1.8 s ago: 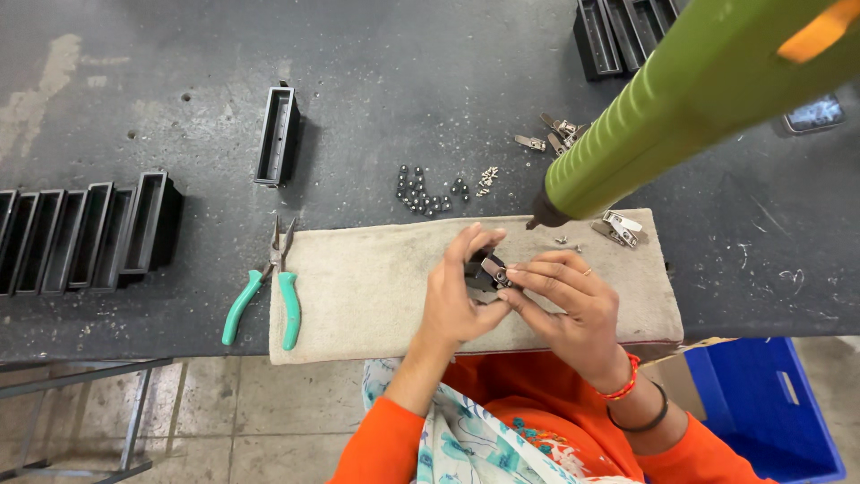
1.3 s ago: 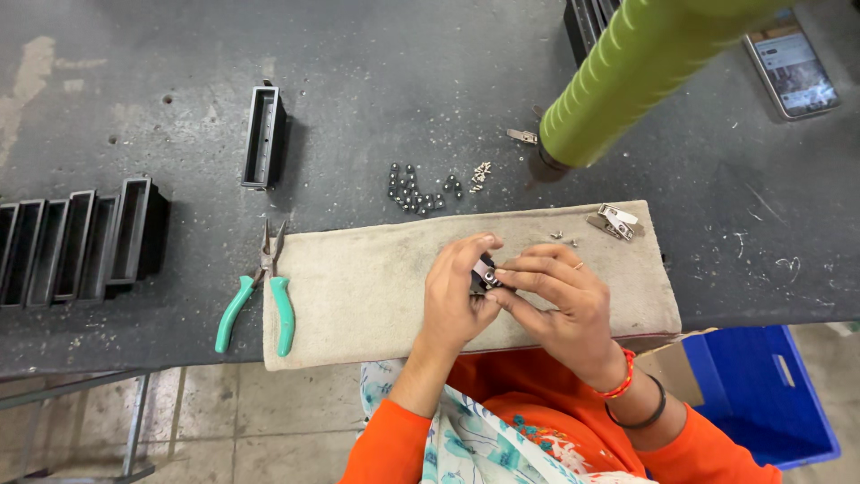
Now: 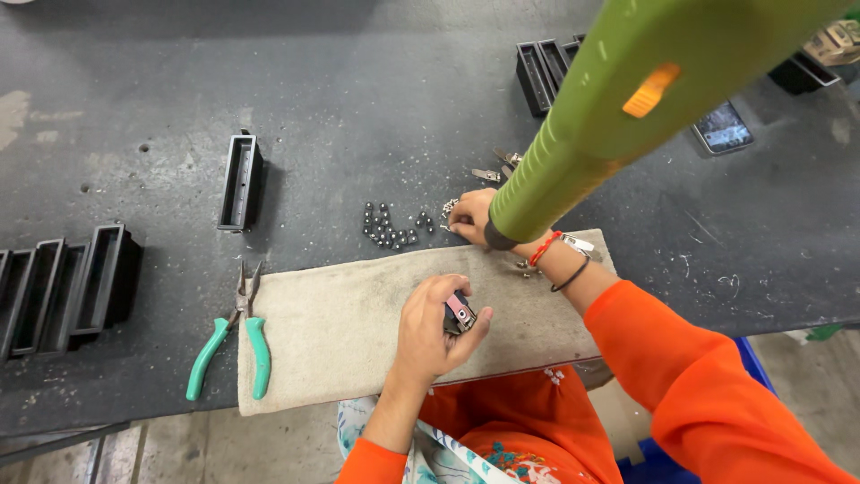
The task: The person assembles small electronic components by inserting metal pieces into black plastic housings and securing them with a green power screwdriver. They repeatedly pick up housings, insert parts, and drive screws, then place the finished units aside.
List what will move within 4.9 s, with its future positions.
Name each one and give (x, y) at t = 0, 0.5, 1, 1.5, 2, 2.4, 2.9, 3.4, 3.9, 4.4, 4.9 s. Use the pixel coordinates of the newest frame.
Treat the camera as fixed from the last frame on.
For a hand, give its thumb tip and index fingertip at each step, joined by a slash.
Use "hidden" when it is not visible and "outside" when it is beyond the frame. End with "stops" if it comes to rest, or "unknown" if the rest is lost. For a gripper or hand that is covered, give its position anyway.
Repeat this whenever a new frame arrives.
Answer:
black plastic housing: (454, 315) (456, 314) (457, 313) (463, 308) (469, 300) (472, 301) (461, 287) (457, 282) (462, 277) (476, 279) (469, 275)
green power screwdriver: (625, 108) (625, 108) (625, 108) (625, 108) (625, 108) (625, 108) (585, 88) (653, 209) (643, 201) (638, 213) (615, 191)
silver metal clip: (461, 311) (461, 309) (463, 308) (469, 303) (473, 298) (476, 296) (465, 282) (461, 276) (465, 270) (481, 273) (473, 269)
small silver screw: hidden hidden (462, 228) (490, 301) (485, 300) (481, 300) (470, 284) (467, 276) (471, 272) (485, 276) (478, 271)
left hand: (488, 311)/(464, 281) (489, 309)/(464, 279) (491, 308)/(464, 277) (494, 305)/(467, 272) (497, 306)/(470, 267) (499, 305)/(472, 266) (490, 271)/(453, 251) (488, 275)/(449, 244) (492, 273)/(452, 241) (506, 276)/(469, 245) (501, 273)/(461, 243)
right hand: (456, 229)/(455, 225) (466, 229)/(463, 224) (470, 231)/(466, 226) (502, 304)/(498, 289) (498, 311)/(484, 300) (498, 298)/(493, 288) (541, 129)/(560, 76) (581, 223)/(588, 203) (568, 220)/(576, 202) (561, 218)/(576, 200) (535, 208)/(551, 188)

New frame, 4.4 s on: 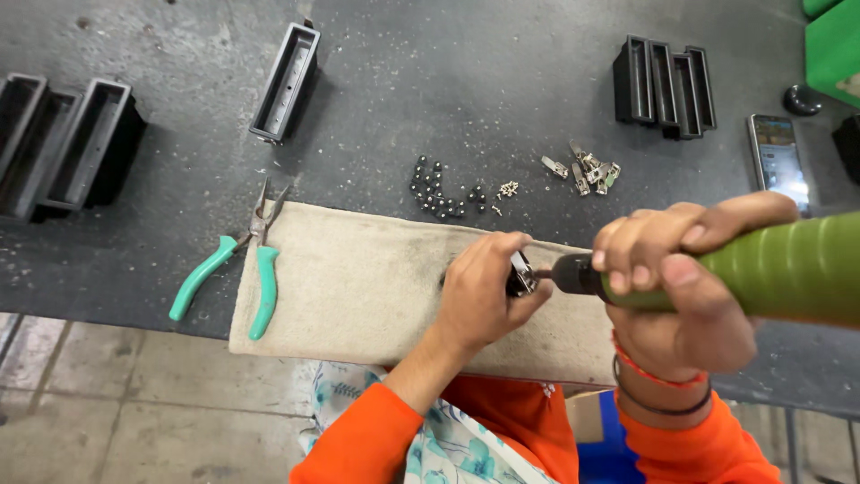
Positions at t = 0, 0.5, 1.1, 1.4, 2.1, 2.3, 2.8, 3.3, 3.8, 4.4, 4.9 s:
black plastic housing: (517, 276) (511, 270) (487, 281) (507, 321) (511, 322) (520, 264) (464, 275) (467, 279) (472, 281) (479, 280) (480, 284)
green power screwdriver: (739, 269) (732, 240) (783, 227) (783, 227) (783, 227) (783, 227) (748, 91) (751, 216) (739, 206) (754, 183) (771, 126)
silver metal clip: (524, 272) (517, 264) (496, 272) (510, 312) (486, 354) hidden hidden hidden hidden hidden hidden
small silver screw: (528, 276) (521, 268) (502, 278) (517, 320) hidden hidden hidden hidden hidden hidden hidden
left hand: (548, 282)/(524, 239) (544, 277)/(515, 233) (527, 271)/(477, 216) (519, 331)/(511, 256) (542, 351)/(514, 317) (501, 306)/(485, 253) (487, 284)/(466, 254) (483, 292)/(467, 256) (489, 294)/(473, 255) (509, 279)/(486, 255) (510, 286)/(489, 260)
right hand: (683, 255)/(707, 241) (665, 237)/(689, 220) (654, 308)/(671, 299) (520, 346)/(538, 330) (517, 311)/(513, 285) (512, 275)/(541, 243) (670, 196)/(715, 124) (610, 261)/(629, 229) (585, 252)/(618, 222) (734, 266)/(667, 210) (548, 165)/(555, 151)

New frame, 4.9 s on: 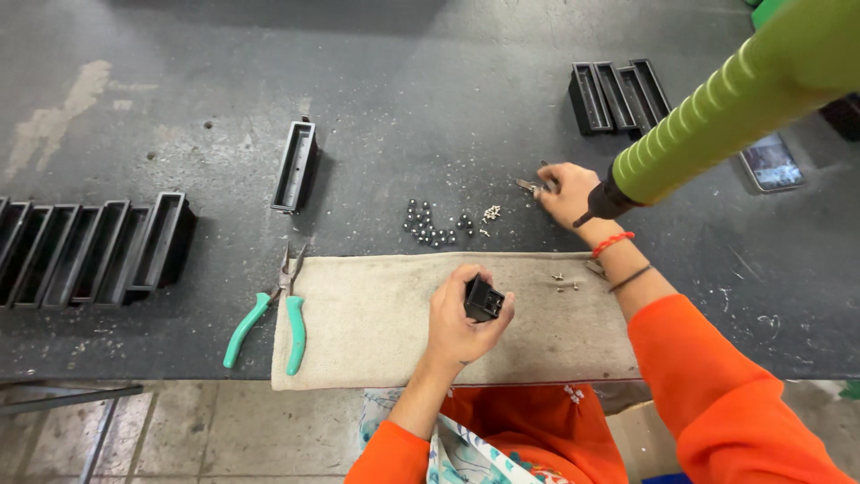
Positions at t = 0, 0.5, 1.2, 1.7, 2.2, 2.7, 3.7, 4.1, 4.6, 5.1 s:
black plastic housing: (482, 300) (483, 303) (476, 305) (475, 313) (480, 317) (483, 313) (488, 309) (491, 307) stops
silver metal clip: (529, 186) (519, 275) (482, 300) (478, 310) (483, 311) (487, 307) (484, 299) (486, 297) (485, 291) (489, 297)
small silver screw: hidden hidden hidden hidden hidden (486, 232) (492, 299) (492, 297) (495, 294) (500, 298)
left hand: (511, 298)/(485, 276) (511, 304)/(483, 277) (499, 317)/(479, 272) (500, 321)/(475, 269) (513, 309)/(483, 282) (518, 306)/(488, 280) (506, 311)/(489, 270) (509, 307)/(490, 265) (512, 306)/(488, 264) (521, 289)/(486, 263)
right hand: (535, 186)/(539, 173) (524, 294)/(528, 271) (495, 327)/(500, 300) (490, 335)/(496, 310) (512, 244)/(506, 233) (495, 239)/(492, 233) (505, 312)/(500, 298) (508, 311)/(500, 296) (514, 314)/(501, 296) (577, 241)/(614, 195)

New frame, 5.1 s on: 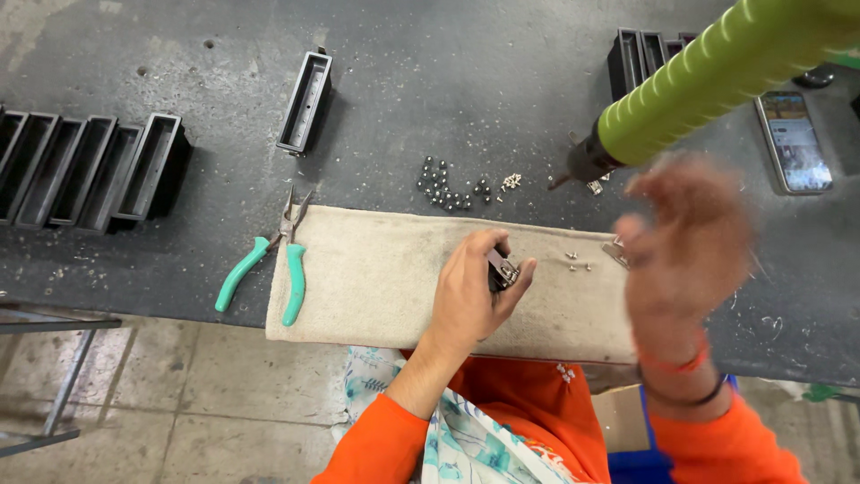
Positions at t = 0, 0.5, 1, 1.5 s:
green power screwdriver: (705, 78) (729, 229) (723, 247) (719, 243)
right hand: (608, 218)/(658, 173) (687, 225)/(697, 213) (672, 250)/(680, 237) (662, 245)/(675, 231)

